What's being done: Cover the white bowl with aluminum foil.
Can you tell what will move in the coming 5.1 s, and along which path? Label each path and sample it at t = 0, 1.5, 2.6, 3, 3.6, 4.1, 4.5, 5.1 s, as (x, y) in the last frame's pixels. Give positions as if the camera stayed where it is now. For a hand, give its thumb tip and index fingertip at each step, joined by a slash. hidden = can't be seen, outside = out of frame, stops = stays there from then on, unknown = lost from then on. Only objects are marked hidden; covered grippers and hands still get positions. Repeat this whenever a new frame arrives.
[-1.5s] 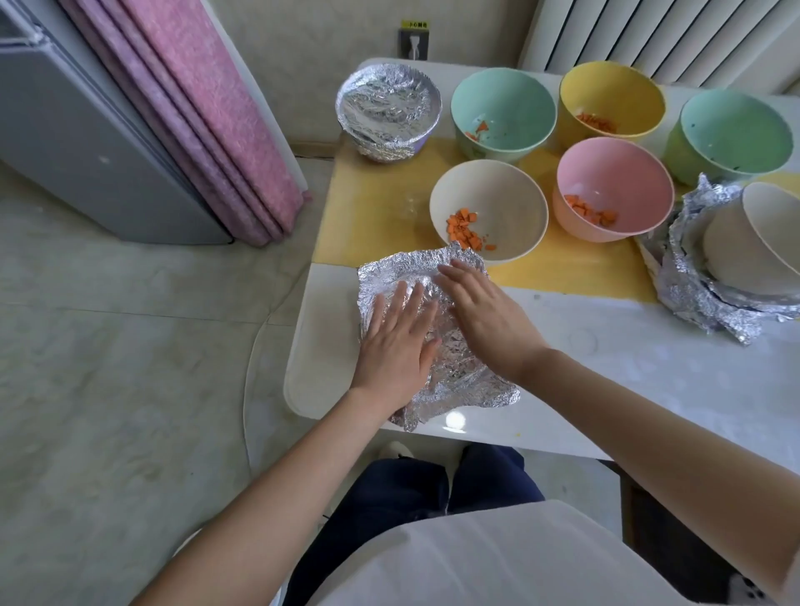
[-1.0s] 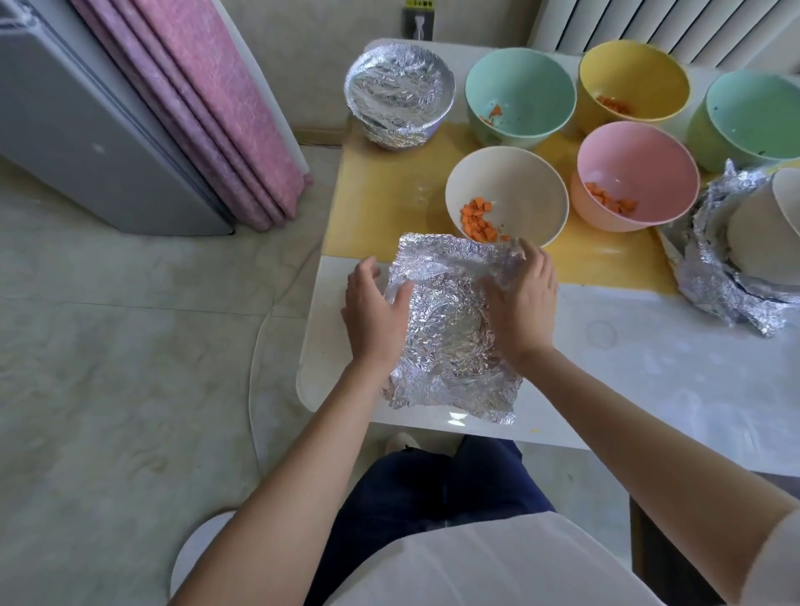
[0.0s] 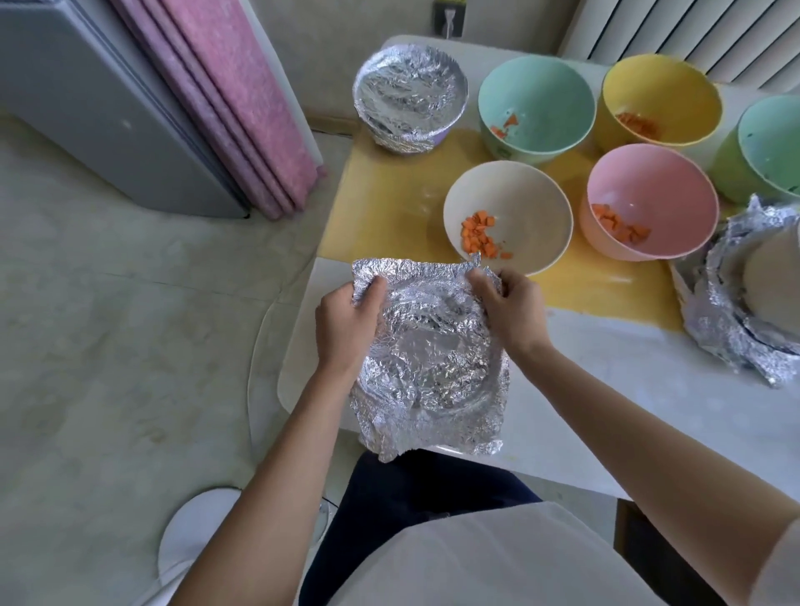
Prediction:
white bowl being covered with foil: hidden (431, 350) (440, 362) (443, 360) (440, 359) (440, 360) (432, 362) (439, 364)
left hand: (382, 273)/(365, 313) (370, 301)/(386, 309) (390, 305)/(370, 333) (358, 323)/(367, 347) (358, 327)/(376, 331) (356, 339)/(375, 346) (348, 351)/(362, 358) (421, 320)/(412, 279)
right hand: (470, 267)/(481, 298) (473, 280)/(485, 311) (482, 312)/(498, 297) (504, 333)/(530, 366) (510, 345)/(523, 372) (502, 326)/(498, 300) (456, 323)/(456, 283) (456, 322)/(456, 287)

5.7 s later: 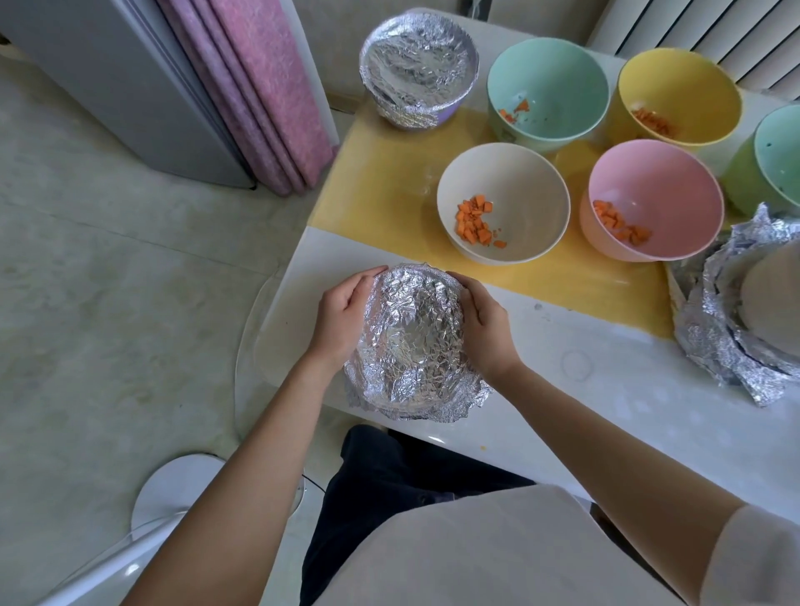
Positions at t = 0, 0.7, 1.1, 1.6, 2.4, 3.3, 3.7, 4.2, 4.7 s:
aluminum foil sheet: (416, 340) (414, 345) (414, 344) (418, 348) (406, 369) (409, 369) (410, 371) (412, 371) (379, 329)
white bowl being covered with foil: (416, 342) (414, 347) (414, 345) (417, 349) (406, 370) (409, 371) (411, 372) (412, 372) (379, 332)
left hand: (370, 280)/(385, 266) (397, 284)/(404, 253) (393, 272)/(398, 259) (388, 276)/(394, 267) (343, 330)/(338, 306) (348, 315)/(360, 297) (346, 317)/(354, 305) (341, 319)/(349, 302) (314, 353)/(314, 346)
right hand: (462, 288)/(446, 275) (423, 278)/(415, 254) (420, 268)/(416, 269) (422, 269)/(412, 259) (431, 311)/(425, 286) (433, 304)/(421, 291) (393, 296)/(384, 291) (392, 297)/(381, 289) (413, 291)/(418, 254)

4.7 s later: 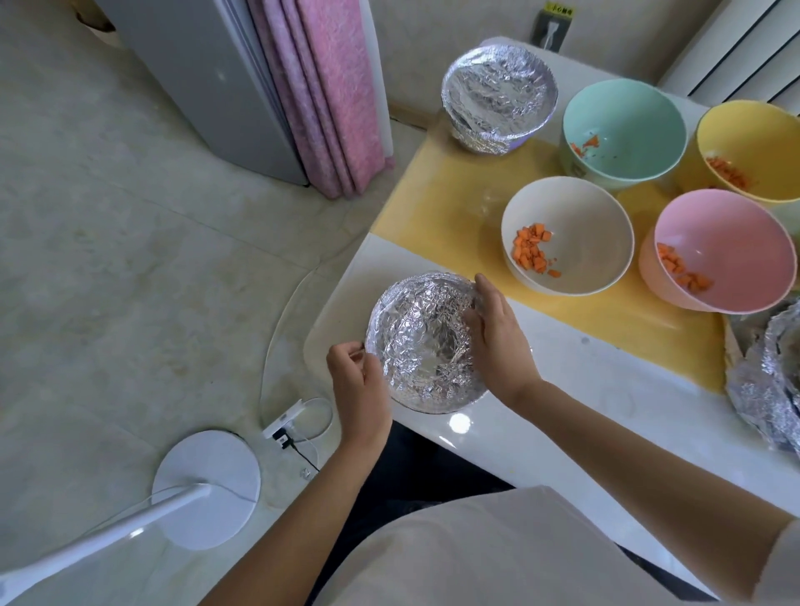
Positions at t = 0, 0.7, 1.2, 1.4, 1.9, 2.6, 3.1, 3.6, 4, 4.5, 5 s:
aluminum foil sheet: (431, 341) (438, 343) (437, 343) (438, 344) (441, 347) (444, 367) (447, 377) (445, 379) (447, 383) stops
white bowl being covered with foil: (431, 344) (438, 345) (436, 346) (438, 346) (440, 349) (443, 370) (446, 379) (445, 382) (446, 386) stops
left hand: (367, 355)/(368, 348) (376, 294)/(391, 282) (383, 293)/(391, 271) (390, 286)/(396, 265) (389, 286)/(404, 279) (400, 301)/(413, 293) (406, 308)/(407, 315) (409, 303)/(409, 313) (413, 304)/(413, 316) (419, 313)/(419, 319) (413, 319)/(416, 322)
right hand: (469, 309)/(477, 274) (490, 303)/(478, 298) (484, 306)/(490, 283) (474, 294)/(480, 264) (448, 278)/(439, 277) (472, 303)/(462, 280) (429, 299)/(414, 287) (446, 303)/(420, 300) (445, 306)/(424, 307) (473, 317)/(434, 297) (460, 315)/(438, 302)

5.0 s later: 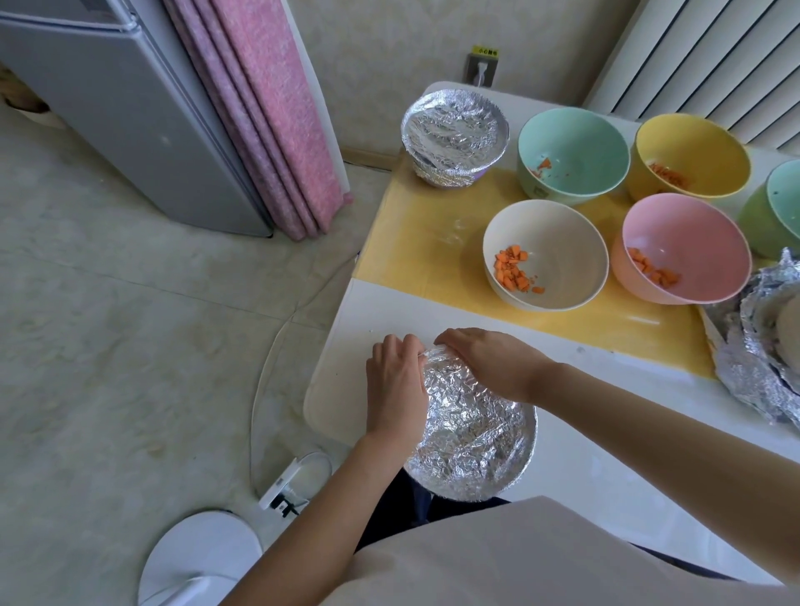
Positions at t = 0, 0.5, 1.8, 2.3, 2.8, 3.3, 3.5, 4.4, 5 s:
aluminum foil sheet: (466, 422) (470, 415) (469, 410) (469, 402) (467, 404) (466, 410) (466, 415) stops
white bowl being covered with foil: (466, 425) (470, 417) (469, 413) (469, 405) (467, 406) (466, 413) (466, 417) stops
left hand: (414, 359)/(419, 362) (425, 348)/(433, 341) (416, 345)/(422, 353) (407, 344)/(420, 329) (411, 342)/(418, 335) (409, 353)/(421, 336) (412, 353)/(428, 336) (413, 354)/(419, 337) (417, 353)/(420, 335)
right hand: (460, 347)/(435, 337) (462, 339)/(447, 336) (475, 340)/(446, 327) (484, 332)/(441, 318) (477, 333)/(435, 318) (461, 338)/(427, 328) (464, 339)/(436, 336) (470, 339)/(438, 334) (467, 340)/(444, 335)

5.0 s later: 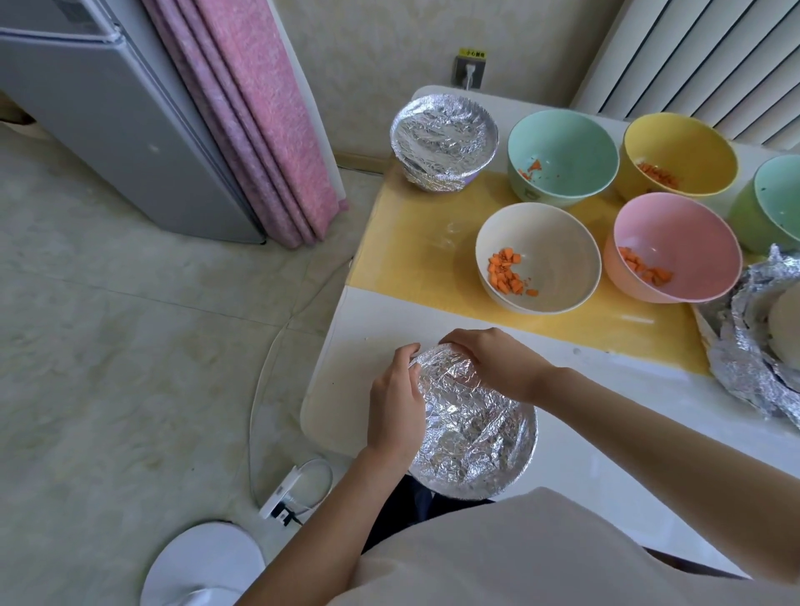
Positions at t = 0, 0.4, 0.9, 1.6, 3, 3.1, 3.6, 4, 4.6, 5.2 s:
left hand: (413, 361)/(415, 342) (416, 361)/(414, 333) (417, 362)/(410, 330) (425, 358)/(434, 347) (430, 353)/(437, 353) (429, 354)/(436, 355) (422, 358)/(426, 353) (420, 351)/(426, 349) (426, 353)/(424, 346) (419, 360)/(424, 352)
right hand: (463, 346)/(439, 342) (471, 354)/(435, 337) (445, 346)/(431, 348) (488, 355)/(463, 348) (492, 356)/(448, 337) (493, 357)/(451, 339) (469, 348)/(445, 343) (482, 346)/(449, 330) (476, 351)/(439, 342) (460, 360)/(428, 337)

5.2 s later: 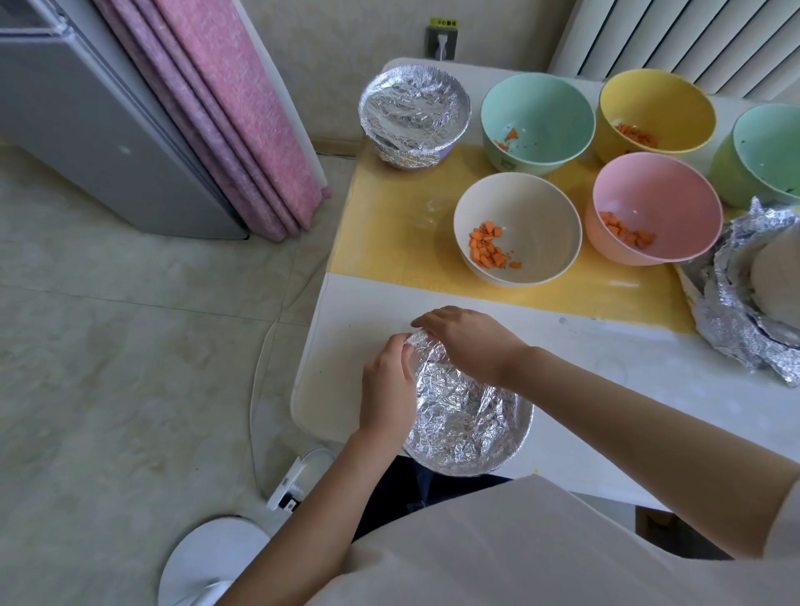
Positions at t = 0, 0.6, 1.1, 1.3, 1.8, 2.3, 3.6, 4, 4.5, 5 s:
left hand: (403, 341)/(409, 333) (400, 358)/(382, 313) (400, 335)/(413, 314) (399, 339)/(414, 316) (408, 330)/(409, 320) (398, 336)/(407, 331) (401, 345)/(403, 344) (400, 348)/(404, 326) (405, 334)/(414, 332) (403, 341)/(412, 334)
right hand: (445, 338)/(411, 318) (442, 321)/(431, 316) (459, 317)/(451, 324) (467, 317)/(455, 329) (452, 322)/(421, 318) (438, 324)/(407, 319) (427, 325)/(414, 322) (443, 322)/(429, 316) (464, 326)/(440, 314) (460, 332)/(429, 317)

